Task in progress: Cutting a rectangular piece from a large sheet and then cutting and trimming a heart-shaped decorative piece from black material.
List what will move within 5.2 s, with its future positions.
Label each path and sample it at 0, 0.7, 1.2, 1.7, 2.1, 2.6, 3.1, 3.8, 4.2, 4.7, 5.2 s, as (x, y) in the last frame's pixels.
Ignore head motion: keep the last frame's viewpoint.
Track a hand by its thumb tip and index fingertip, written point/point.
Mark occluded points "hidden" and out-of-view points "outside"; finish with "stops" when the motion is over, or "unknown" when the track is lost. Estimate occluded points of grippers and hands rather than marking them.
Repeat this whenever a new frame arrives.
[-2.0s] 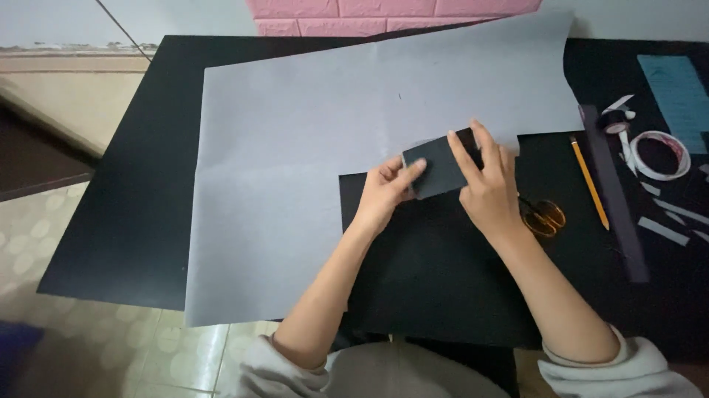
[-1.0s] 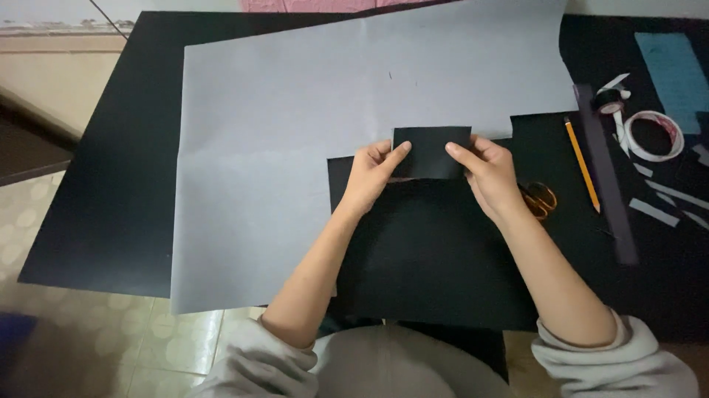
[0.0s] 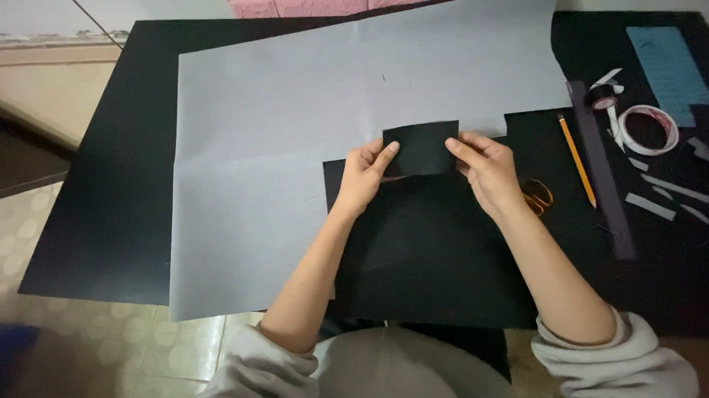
small black rectangular piece: (421, 148) (425, 154) (424, 155) (424, 156) (421, 150) (424, 152) (398, 124) (364, 106) (356, 105) (384, 114) (379, 108)
orange-handled scissors: (528, 190) (528, 190) (528, 190) (528, 190) (528, 190) (528, 190) (528, 190) (508, 146) (448, 170) (455, 157) (455, 155)
left hand: (386, 150)/(393, 152) (396, 152)/(401, 149) (396, 151)/(403, 150) (391, 154)/(396, 157) (394, 146)/(402, 147) (408, 157)/(410, 158) (382, 141)/(352, 159) (354, 130)/(361, 134) (348, 127)/(354, 130) (368, 136)/(372, 139) (362, 134)/(368, 135)
right hand: (447, 141)/(448, 136) (450, 144)/(457, 146) (460, 135)/(461, 134) (461, 138)/(461, 135) (446, 148)/(450, 151) (445, 144)/(455, 150) (517, 174)/(522, 169) (504, 151)/(504, 143) (462, 164)/(429, 205) (479, 155)/(435, 196) (491, 165)/(447, 196)

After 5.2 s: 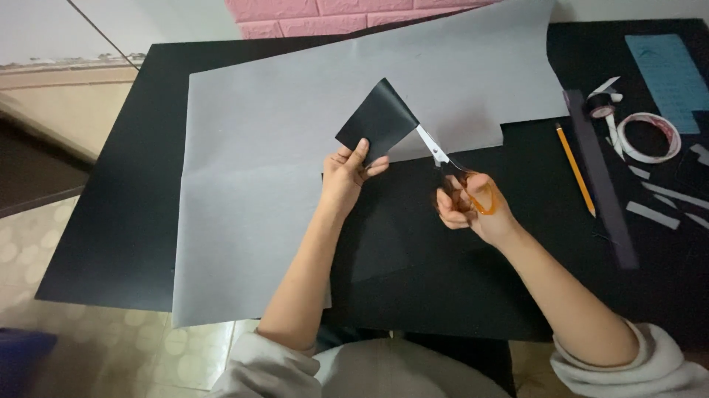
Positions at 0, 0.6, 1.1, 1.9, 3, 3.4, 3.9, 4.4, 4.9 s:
small black rectangular piece: (379, 119) (372, 121) (370, 121) (390, 126) (387, 127) (399, 133) (397, 133) (398, 134) (420, 146)
orange-handled scissors: (445, 164) (437, 171) (431, 172) (440, 163) (434, 163) (441, 159) (440, 161) (452, 153) (478, 142)
left hand: (363, 145)/(369, 146) (360, 143)/(366, 145) (357, 142)/(363, 144) (373, 146)/(379, 149) (370, 148)/(377, 148) (379, 152)/(387, 153) (377, 151)/(384, 153) (375, 152)/(379, 155) (385, 162)/(392, 156)
right hand: (485, 173)/(445, 204) (461, 179)/(451, 208) (446, 187)/(453, 209) (470, 174)/(445, 202) (460, 181)/(448, 207) (464, 178)/(453, 202) (444, 181)/(452, 203) (454, 174)/(457, 184) (480, 161)/(490, 161)

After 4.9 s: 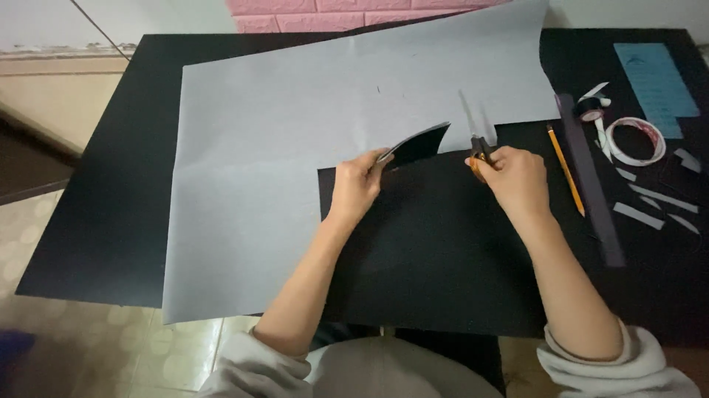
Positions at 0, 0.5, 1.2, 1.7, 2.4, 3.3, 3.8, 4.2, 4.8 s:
small black rectangular piece: (418, 146) (444, 174) (447, 164) (444, 166) (420, 169) (375, 135) (383, 136) (390, 140) (390, 139)
orange-handled scissors: (477, 142) (478, 138) (478, 138) (478, 138) (478, 138) (491, 146) (447, 182) stops
left hand: (382, 161)/(390, 155) (402, 174)/(419, 168) (415, 166)/(416, 163) (409, 171)/(411, 167) (405, 157)/(392, 185) (358, 137)/(357, 170) (364, 136)/(366, 170) (369, 140)/(373, 170) (368, 141)/(372, 170)
right hand: (477, 162)/(486, 162) (489, 131)/(476, 166) (473, 148)/(479, 155) (473, 148)/(479, 158) (470, 151)/(463, 155) (480, 162)/(482, 166) (439, 210)/(451, 220) (446, 212)/(452, 217) (440, 210)/(455, 219)

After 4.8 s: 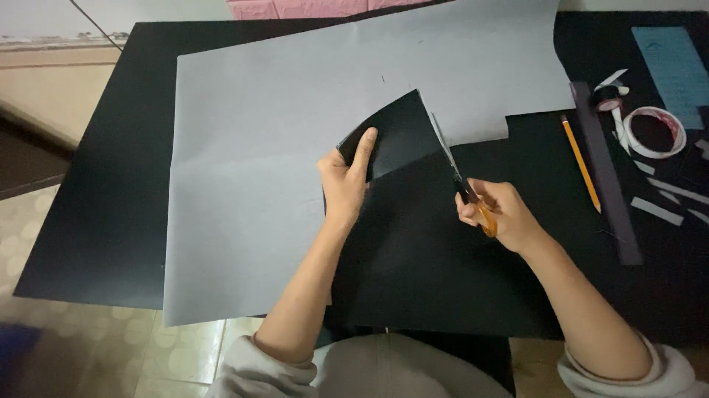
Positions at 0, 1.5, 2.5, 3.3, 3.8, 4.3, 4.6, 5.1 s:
small black rectangular piece: (393, 135) (392, 134) (388, 132) (391, 132) (388, 132) (409, 144) (393, 134) (400, 138)
left hand: (370, 137)/(374, 167) (368, 136)/(371, 168) (365, 136)/(371, 166) (366, 135)/(371, 167) (365, 134)/(369, 167) (386, 143)/(382, 178) (371, 136)/(374, 172) (377, 138)/(378, 173)

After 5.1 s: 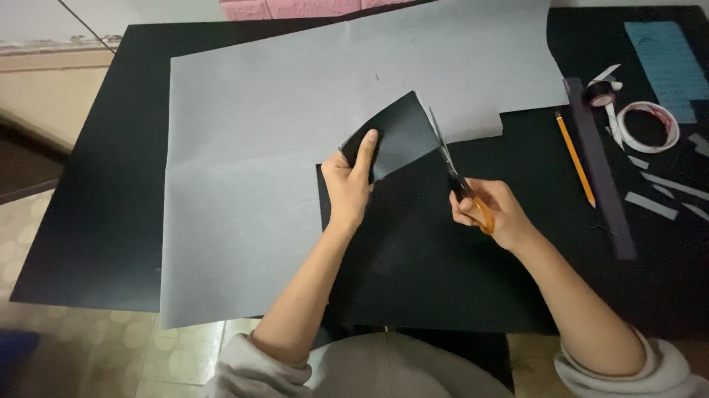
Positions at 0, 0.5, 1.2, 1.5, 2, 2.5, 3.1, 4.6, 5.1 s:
small black rectangular piece: (394, 136) (392, 136) (389, 134) (403, 141) (407, 143) (404, 140) (402, 141) (409, 148) (429, 168)
orange-handled scissors: (454, 175) (452, 178) (453, 179) (458, 178) (459, 176) (456, 173) (454, 173) (454, 170) (488, 143)
left hand: (372, 136)/(373, 172) (373, 134)/(376, 160) (369, 137)/(373, 165) (380, 141)/(383, 172) (384, 142)/(383, 175) (382, 141)/(381, 174) (382, 141)/(383, 174) (388, 147)/(389, 177) (413, 161)/(406, 186)
right hand: (444, 201)/(453, 214) (441, 202)/(456, 215) (445, 201)/(454, 217) (443, 199)/(459, 214) (441, 195)/(460, 210) (446, 193)/(459, 208) (449, 195)/(456, 206) (448, 192)/(457, 207) (464, 168)/(468, 178)

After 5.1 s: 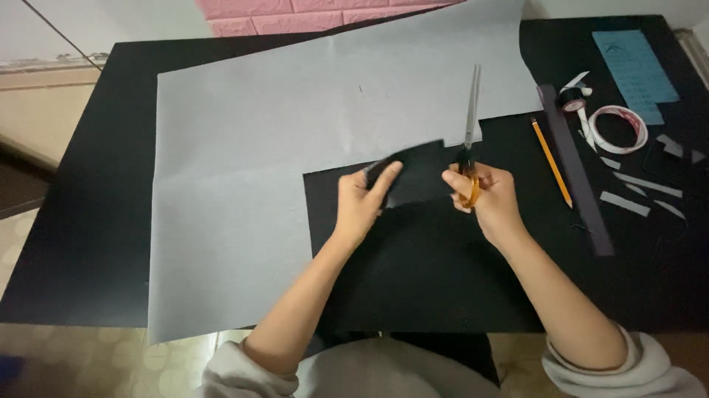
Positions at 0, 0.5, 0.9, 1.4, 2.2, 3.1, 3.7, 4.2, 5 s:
small black rectangular piece: (412, 175) (420, 174) (367, 137) (337, 127) (366, 148) (472, 167) (488, 135) (476, 122) (360, 248)
orange-handled scissors: (468, 149) (483, 150) (496, 142) (498, 119) stops
large grey sheet: (294, 132) (294, 132) (294, 132) (294, 132) (294, 132) (300, 142) (250, 119) (170, 114) (178, 110)
left hand: (397, 168)/(391, 193) (389, 164)/(390, 184) (337, 134)/(345, 148) (322, 138)/(327, 140) (347, 152)/(352, 151) (179, 115)/(118, 119) (101, 42)/(62, 38) (26, 16)/(13, 10) (28, 91)/(6, 104)
right hand: (446, 173)/(450, 183) (451, 171)/(458, 176) (468, 155)/(477, 154) (444, 159)/(457, 150) (624, 295)/(665, 268) (486, 167)/(481, 149) (501, 132)/(515, 136) (490, 126)/(496, 99) (369, 239)/(350, 229)

